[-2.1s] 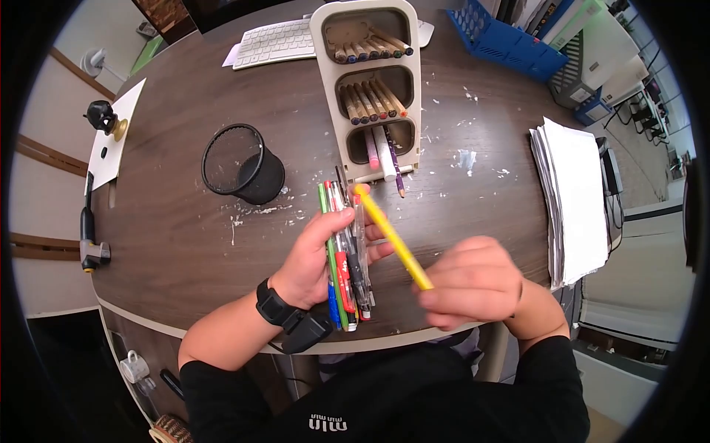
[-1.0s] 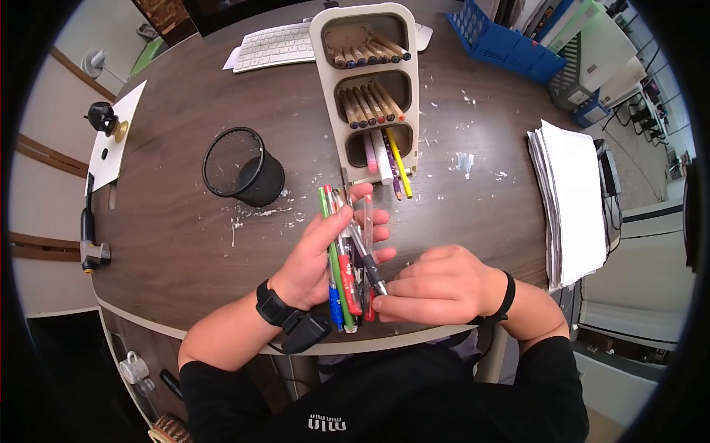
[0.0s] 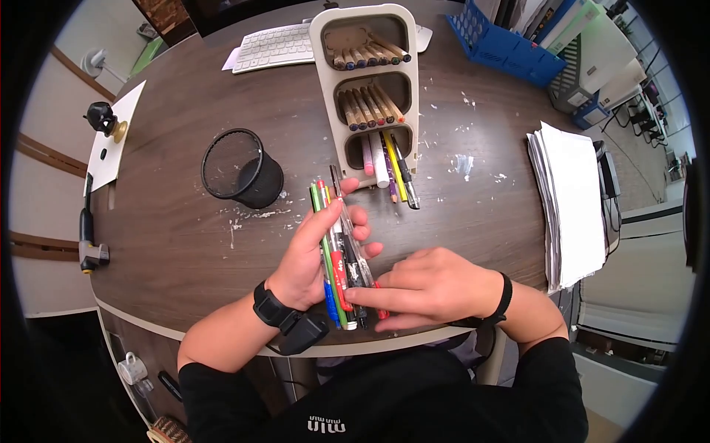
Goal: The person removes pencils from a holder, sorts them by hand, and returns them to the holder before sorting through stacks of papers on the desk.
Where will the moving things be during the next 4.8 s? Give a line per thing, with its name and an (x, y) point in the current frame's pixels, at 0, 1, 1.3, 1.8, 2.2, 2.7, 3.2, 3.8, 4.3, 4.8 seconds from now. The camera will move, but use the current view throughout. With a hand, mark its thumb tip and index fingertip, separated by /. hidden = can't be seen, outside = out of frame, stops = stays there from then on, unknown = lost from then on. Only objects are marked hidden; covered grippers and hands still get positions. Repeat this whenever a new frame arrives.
bunch of assorted pens and pencils: (342, 255) (343, 260) (344, 259) (343, 258) (338, 254) (339, 254) (340, 260) (341, 262) (340, 263) (340, 270)
clear pen with black grip: (405, 175) (415, 197) (425, 229) (430, 178) (407, 161) stops
clear pen with red cap: (366, 266) (399, 172) stops
gray pen with black cap: hidden (371, 275) (372, 276) (369, 279) (370, 282) (429, 215) (392, 169) (392, 169) (392, 169) hidden
thin patterned pencil: hidden hidden hidden hidden hidden (344, 210) (348, 220) (433, 252) (386, 189) (386, 189)
red and white pen: (338, 266) (350, 272) (351, 272) (352, 271) (344, 268) (352, 265) (342, 274) (348, 276) stops
left hand: (329, 199)/(353, 182) (338, 208)/(358, 189) (342, 207)/(361, 190) (342, 210)/(359, 189) (328, 200)/(349, 183) (333, 202)/(353, 183) (332, 205)/(357, 185) (335, 204)/(364, 189) (333, 205)/(361, 193) (340, 212)/(362, 207)
right hand: (383, 316)/(361, 295) (414, 233)/(444, 232) (441, 246)/(456, 238) (451, 190)/(442, 149) (401, 309)/(390, 287) (450, 275)/(438, 242) (388, 320)/(355, 294) (432, 300)/(441, 298) (389, 316)/(371, 299) (379, 326)/(353, 324)

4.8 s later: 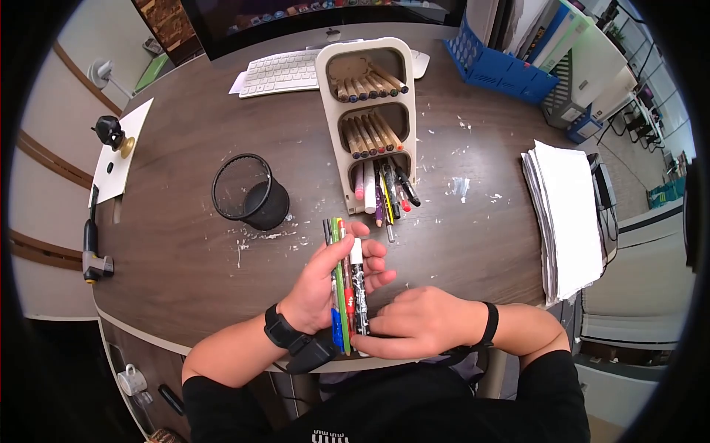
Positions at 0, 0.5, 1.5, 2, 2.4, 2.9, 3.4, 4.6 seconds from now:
bunch of assorted pens and pencils: (344, 288) (342, 281) (336, 279) (341, 281) (383, 300) (368, 239) (353, 233) (379, 249)
black and white marker: (359, 293) (406, 196) (397, 196) stops
red and white pen: (348, 297) (358, 302) (412, 201) (450, 250) (456, 270) (419, 271) (382, 219) (378, 200)
green pencil: (341, 288) (347, 282) (346, 267) (345, 254) (339, 233) (331, 207) (328, 200) (394, 188)
yellow pencil: hidden hidden hidden (355, 316) (346, 268) (336, 205) (329, 202) (370, 225)
clear pen with blue cap: (336, 311) (341, 307) (343, 304) (358, 306) hidden hidden hidden (364, 243)
dark pencil with white eraser: hidden hidden hidden hidden hidden (336, 220) (327, 217) (361, 242)
black patterned pencil: hidden hidden hidden hidden hidden (316, 221) (311, 217) (340, 241)
left hand: (344, 234)/(364, 229) (345, 231)/(362, 229) (336, 227)/(361, 225) (340, 230)/(357, 237) (351, 269)/(330, 260) (356, 229)/(351, 230) (353, 227)/(350, 225) (377, 260)/(380, 235)
right hand: (381, 340)/(356, 338) (407, 254)/(418, 209) (402, 264)/(399, 235) (452, 224)/(467, 208) (466, 273)/(473, 254) (447, 292)/(441, 281) (420, 236)/(421, 219) (417, 228)/(425, 195)

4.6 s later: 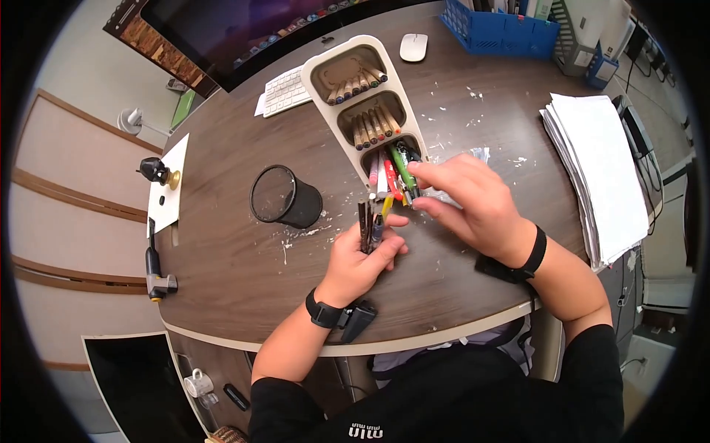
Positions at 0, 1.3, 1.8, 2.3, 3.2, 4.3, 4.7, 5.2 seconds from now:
bunch of assorted pens and pencils: (372, 226) (387, 254) (375, 236) (399, 256) (400, 180) stops
green pencil: (403, 171) (403, 188) stops
yellow pencil: (386, 208) (399, 182) stops
clear pen with blue cap: (377, 225) hidden (387, 190) (392, 175) (392, 175) (392, 175) (392, 175) hidden
dark pencil with white eraser: (369, 224) (392, 253) (388, 231) (417, 255) (378, 186) stops
black patterned pencil: (363, 227) (381, 258) (378, 236) (385, 257) (398, 248) (322, 170) (326, 178) (289, 254)
left hand: (398, 240)/(401, 217) (407, 262)/(407, 245) (389, 238)/(395, 240) (401, 255)/(402, 239) (401, 257)/(393, 238) (351, 212)/(335, 188) (334, 213)/(322, 198) (292, 313)/(282, 299)
right hand: (423, 204)/(417, 171) (404, 260)/(403, 237) (414, 214)/(403, 179) (424, 268)/(428, 249) (447, 268)/(449, 254) (430, 170)/(430, 151) (435, 170)/(432, 147) (593, 389)/(608, 376)

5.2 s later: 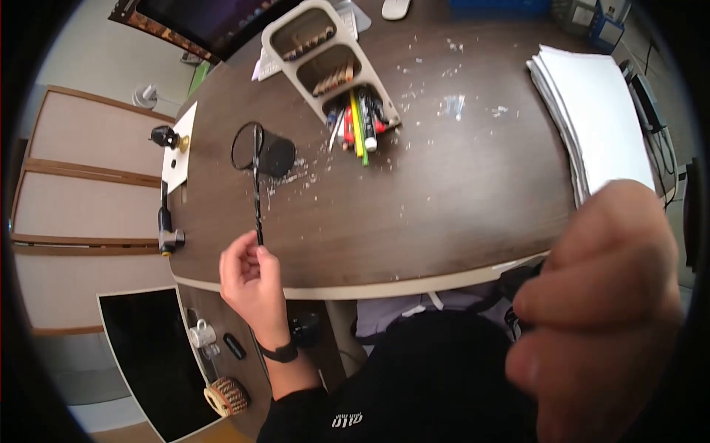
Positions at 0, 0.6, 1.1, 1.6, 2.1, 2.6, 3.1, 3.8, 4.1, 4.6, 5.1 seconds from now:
bunch of assorted pens and pencils: (357, 124) (357, 124) (357, 124) (354, 142) (356, 149) (349, 167) (248, 241) (230, 150) (236, 146) (243, 145) (234, 141)
yellow pencil: (356, 125) (356, 125) (356, 125) hidden hidden hidden (268, 257) (244, 148) (239, 144) (247, 132) hidden
clear pen with blue cap: hidden hidden hidden hidden hidden (327, 120) (203, 235) (222, 194) (229, 180) (240, 160) (233, 159)
black patterned pencil: (257, 194) (327, 130) (327, 127) hidden hidden hidden hidden hidden hidden hidden hidden
pink and lilac pen: hidden hidden hidden hidden hidden hidden (335, 104) (335, 104) (340, 106) (348, 123) (340, 166)
left hand: (257, 247)/(249, 234) (297, 173)/(297, 160) (322, 144)/(308, 129) (325, 128)/(330, 119) (325, 127)/(368, 136) (322, 129)/(362, 131) (219, 225)/(221, 208) (219, 130)/(189, 126) (237, 131)/(202, 123) (221, 141)/(200, 130) (329, 195)/(326, 164)
right hand: (484, 383)/(507, 373) (568, 346)/(574, 346) (428, 159)/(416, 136) (370, 140)/(337, 109) (366, 145)/(340, 120) (360, 196)/(337, 180) (373, 198)/(339, 176) (363, 160)/(342, 121) (368, 156)/(353, 135) (370, 170)/(356, 155) (364, 194)/(350, 182)

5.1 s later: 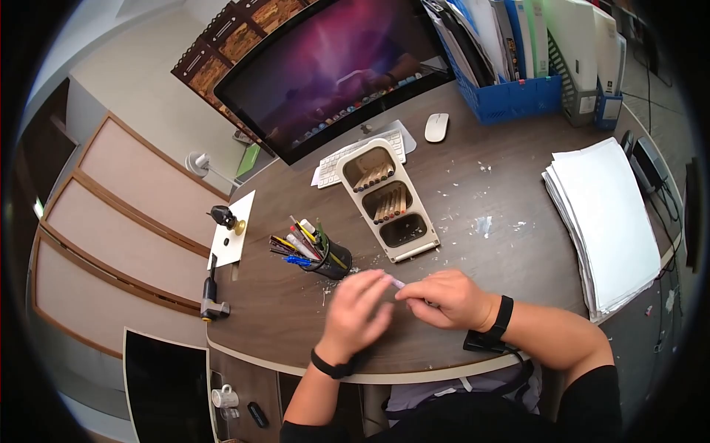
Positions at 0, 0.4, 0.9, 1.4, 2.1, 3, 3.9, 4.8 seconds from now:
pink and lilac pen: (397, 284) (343, 277) hidden hidden (304, 253) (304, 253) hidden hidden
left hand: (382, 301)/(384, 279) (349, 277)/(342, 270) (313, 246)/(270, 223) (299, 240)/(284, 217) (389, 246)/(368, 213) (385, 242)/(366, 215) (393, 235)/(377, 215) (391, 263)/(387, 250)
right hand: (411, 302)/(402, 294) (409, 305)/(389, 281) (411, 294)/(397, 277) (410, 289)/(400, 276) (438, 235)/(437, 206) (426, 232)/(429, 186) (392, 237)/(395, 210) (381, 268)/(382, 248)

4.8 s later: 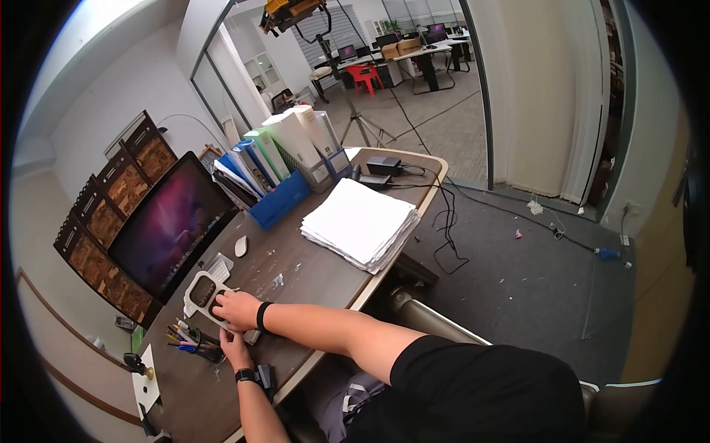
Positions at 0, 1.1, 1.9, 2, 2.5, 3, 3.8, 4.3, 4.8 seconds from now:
bunch of tan markers: hidden (230, 304) (237, 373) (237, 372) (242, 362) stops
bunch of tan markers with dark caps: hidden hidden hidden hidden hidden hidden (199, 306) (244, 357) (248, 355)
left hand: (235, 323)/(232, 319) (235, 324)/(229, 318) (223, 363)/(230, 366) (224, 361)/(233, 366) (231, 354)/(237, 354) (232, 355)/(238, 353) (222, 360)/(237, 350) (234, 355)/(234, 351) (228, 357)/(236, 350)
right hand: (229, 326)/(223, 312) (239, 306)/(237, 299) (247, 340)/(239, 333) (234, 315)/(227, 305) (203, 311)/(199, 300) (210, 300)/(206, 296) (211, 315)/(198, 313) (212, 342)/(203, 337) (219, 322)/(210, 323)

